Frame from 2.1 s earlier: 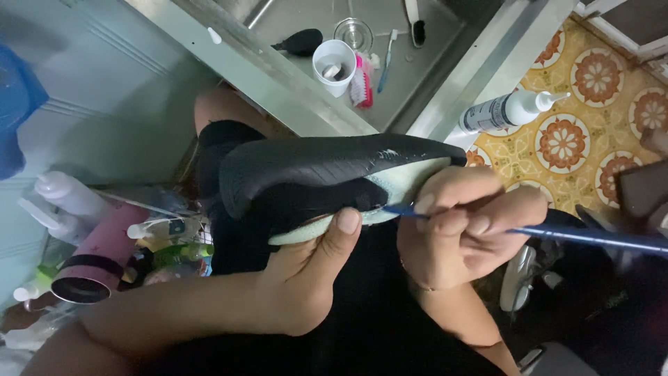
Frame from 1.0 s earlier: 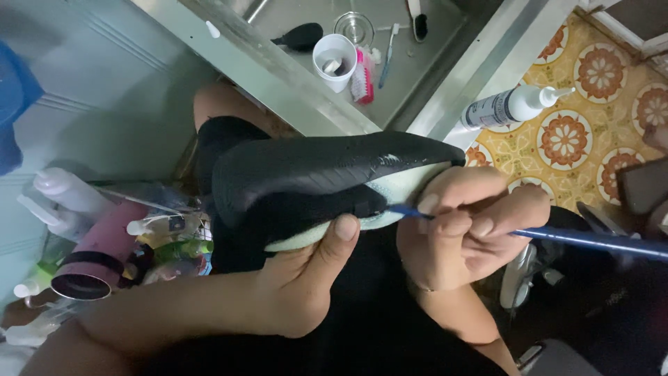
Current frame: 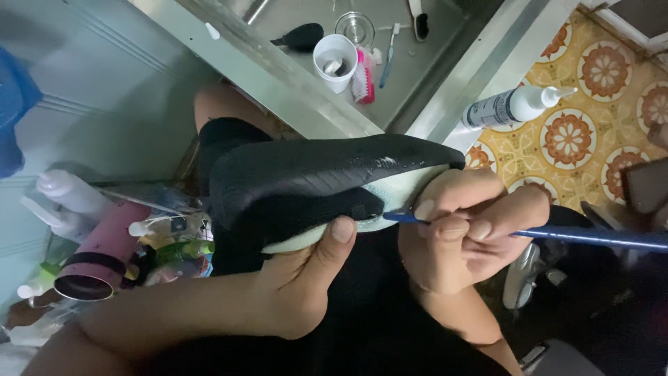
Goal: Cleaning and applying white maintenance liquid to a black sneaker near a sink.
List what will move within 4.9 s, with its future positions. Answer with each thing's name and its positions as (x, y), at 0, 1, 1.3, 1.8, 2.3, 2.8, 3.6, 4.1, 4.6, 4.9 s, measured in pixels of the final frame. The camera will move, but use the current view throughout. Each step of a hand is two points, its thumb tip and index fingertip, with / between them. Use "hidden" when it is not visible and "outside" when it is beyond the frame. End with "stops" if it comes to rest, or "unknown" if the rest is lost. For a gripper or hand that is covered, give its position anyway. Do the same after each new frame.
black sneaker with pale mint trim: (330, 188) (311, 154) (317, 154) (317, 161) (319, 172) (322, 180) (324, 178) (307, 157) (304, 163) (313, 163)
blue-handled paintbrush: (543, 233) (453, 251) (433, 239) (488, 272) (462, 273) (461, 272) (459, 272) (546, 262) (555, 275) (500, 284)
crumpled white wipe: hidden hidden (433, 166) (446, 195) (408, 187) (409, 201) (400, 222) (542, 199) (499, 210) (459, 215)
left hand: (344, 233)/(363, 222) (326, 174)/(331, 200) (330, 176)/(336, 203) (350, 191)/(355, 219) (366, 212)/(382, 189) (367, 227)/(383, 207) (366, 215)/(392, 205) (331, 185)/(345, 174) (319, 181)/(330, 199) (331, 190)/(340, 210)
right hand: (447, 218)/(489, 223) (449, 164)/(456, 143) (420, 163)/(433, 161) (442, 197)/(456, 192) (409, 186)/(410, 181) (413, 194)/(407, 197) (407, 217)/(403, 214) (553, 212)/(541, 200) (526, 215)/(507, 208) (448, 211)/(468, 210)

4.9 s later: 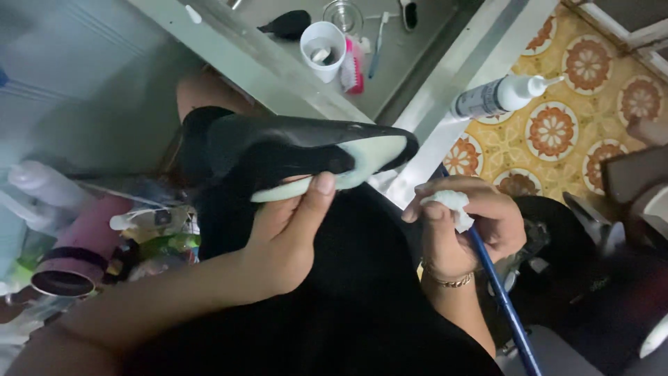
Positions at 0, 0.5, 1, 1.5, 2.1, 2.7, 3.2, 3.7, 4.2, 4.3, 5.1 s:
black sneaker with pale mint trim: (305, 155) (317, 162) (315, 163) (314, 168) (304, 155) (305, 159) (320, 161) (322, 168) stops
blue-handled paintbrush: (491, 274) (460, 278) (451, 275) (447, 272) (513, 275) (517, 280) (457, 270) (453, 269) (457, 263) (446, 268) (453, 263)
crumpled white wipe: (451, 206) (406, 202) (403, 200) (398, 208) (530, 203) (491, 201) (411, 198) (410, 201) (416, 197) (398, 210) (406, 199)
left hand: (323, 181)/(333, 202) (349, 204)/(360, 226) (354, 206)/(369, 225) (348, 209)/(379, 211) (330, 182)/(353, 173) (328, 184)/(348, 181) (347, 198)/(368, 202) (360, 215)/(370, 243) (356, 210)/(382, 206) (351, 208)/(376, 212) (351, 213)/(372, 219)
right hand: (440, 202)/(460, 201) (408, 217)/(407, 195) (393, 193)/(400, 195) (388, 213)/(395, 205) (520, 225)/(520, 203) (495, 213)/(491, 204) (405, 197)/(412, 194) (400, 195)/(405, 197) (407, 192)/(411, 194) (395, 202)/(399, 204) (400, 194)/(401, 195)

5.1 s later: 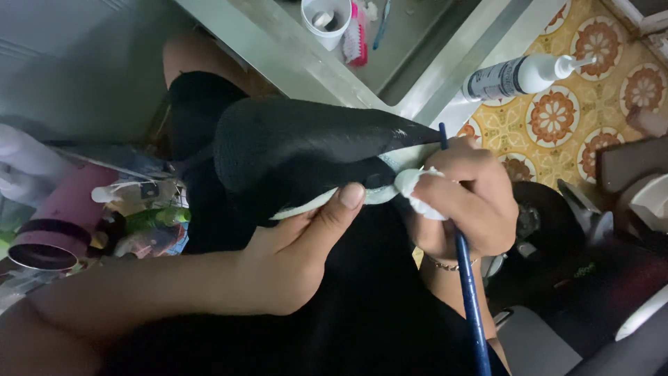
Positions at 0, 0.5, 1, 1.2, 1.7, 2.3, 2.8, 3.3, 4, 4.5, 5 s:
black sneaker with pale mint trim: (320, 155) (320, 160) (322, 158) (323, 155) (301, 131) (270, 120) (283, 128) (283, 130) (222, 106) (228, 89) (295, 107)
blue-handled paintbrush: (464, 261) (464, 261) (456, 264) (459, 264) (554, 255) (523, 182) (507, 51) (514, 104) outside outside (522, 173)
crumpled white wipe: (416, 190) (417, 189) (405, 197) (407, 193) (514, 169) (501, 155) (433, 82) hidden hidden hidden hidden
left hand: (355, 202)/(376, 209) (348, 198)/(364, 223) (353, 206)/(368, 232) (349, 195)/(367, 213) (319, 164)/(336, 178) (266, 131)/(277, 140) (282, 142)/(300, 165) (287, 140)/(303, 162) (216, 102)/(245, 114) (221, 95)/(244, 97) (301, 130)/(321, 149)
right hand: (411, 185)/(412, 185) (407, 176)/(409, 182) (404, 188)/(405, 187) (404, 181)/(405, 184) (530, 182)/(497, 182) (519, 160)/(498, 152) (417, 78)/(433, 81) (420, 69)/(419, 50) outside outside (434, 145)/(457, 145)

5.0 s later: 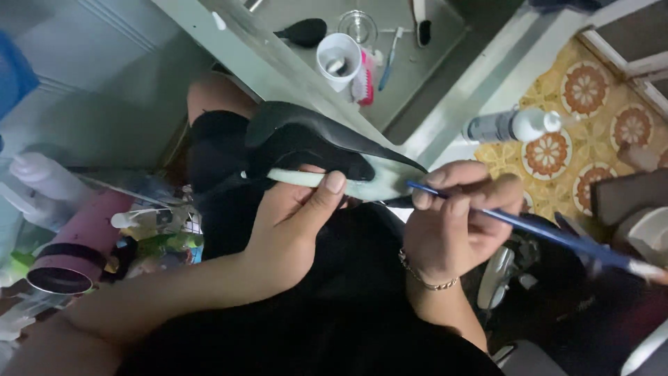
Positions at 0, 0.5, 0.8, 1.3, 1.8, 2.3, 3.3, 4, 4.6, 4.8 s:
black sneaker with pale mint trim: (329, 157) (346, 190) (349, 192) (347, 189) (343, 189) (345, 192) (337, 206) (326, 202) stops
blue-handled paintbrush: (543, 232) (563, 282) (569, 282) (576, 279) (572, 284) (574, 291) (560, 296) (555, 288) (550, 290) (547, 289)
left hand: (333, 178)/(350, 195) (366, 227)/(360, 260) (367, 234)/(373, 260) (365, 229)/(369, 253) (365, 233)/(374, 256) (366, 234)/(364, 265) (361, 251)/(376, 250) (352, 259)/(352, 280) (347, 263)/(341, 285) (357, 256)/(357, 278)
right hand: (461, 201)/(479, 199) (473, 244)/(509, 248) (469, 242)/(506, 244) (469, 240)/(498, 242) (467, 243)/(502, 243) (464, 244)/(498, 252) (447, 255)/(483, 258) (447, 256)/(486, 255) (436, 246)/(475, 253) (439, 249)/(472, 259)

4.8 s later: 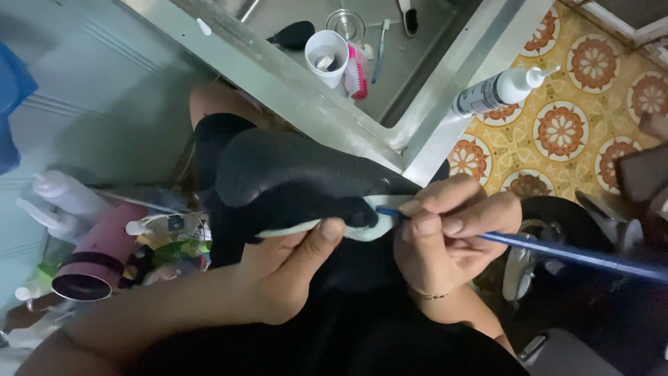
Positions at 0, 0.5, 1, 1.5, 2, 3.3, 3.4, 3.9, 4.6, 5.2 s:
black sneaker with pale mint trim: (310, 185) (321, 175) (322, 178) (321, 175) stops
blue-handled paintbrush: (532, 244) (526, 245) (521, 252) (522, 247) (520, 247) (519, 239) (521, 231) (522, 231) (524, 228) (525, 236)
left hand: (340, 230)/(345, 254) (340, 206)/(339, 237) (342, 211)/(342, 246) (339, 208)/(348, 235) (340, 210)/(342, 240) (340, 200)/(335, 229) (339, 201)/(345, 227) (334, 201)/(350, 220) (334, 197)/(352, 213) (335, 199)/(353, 216)
right hand: (420, 215)/(457, 225) (423, 218)/(466, 222) (409, 219)/(458, 228) (411, 215)/(460, 226) (406, 213)/(452, 224) (398, 217)/(441, 219) (408, 206)/(449, 217) (408, 206)/(450, 215) (407, 206)/(448, 215) (402, 210)/(437, 220)

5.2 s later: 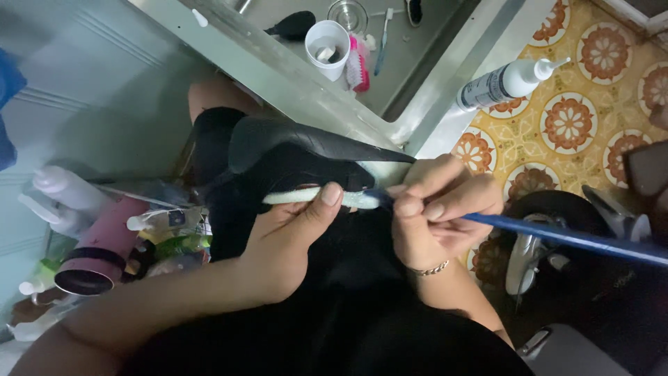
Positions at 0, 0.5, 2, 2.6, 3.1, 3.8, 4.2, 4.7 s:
black sneaker with pale mint trim: (315, 164) (313, 163) (310, 162) (310, 164) (310, 163) (308, 165) (304, 170) (303, 170)
left hand: (330, 192)/(350, 209) (329, 192)/(347, 205) (329, 187)/(332, 214) (323, 192)/(347, 206) (323, 195)/(341, 214) (323, 196)/(332, 220) (323, 200)/(329, 226) (323, 192)/(337, 214)
right hand: (399, 202)/(435, 212) (396, 197)/(437, 206) (396, 196)/(437, 205) (409, 186)/(446, 201) (407, 186)/(440, 205) (401, 186)/(439, 199) (398, 198)/(435, 213) (395, 199)/(435, 213)

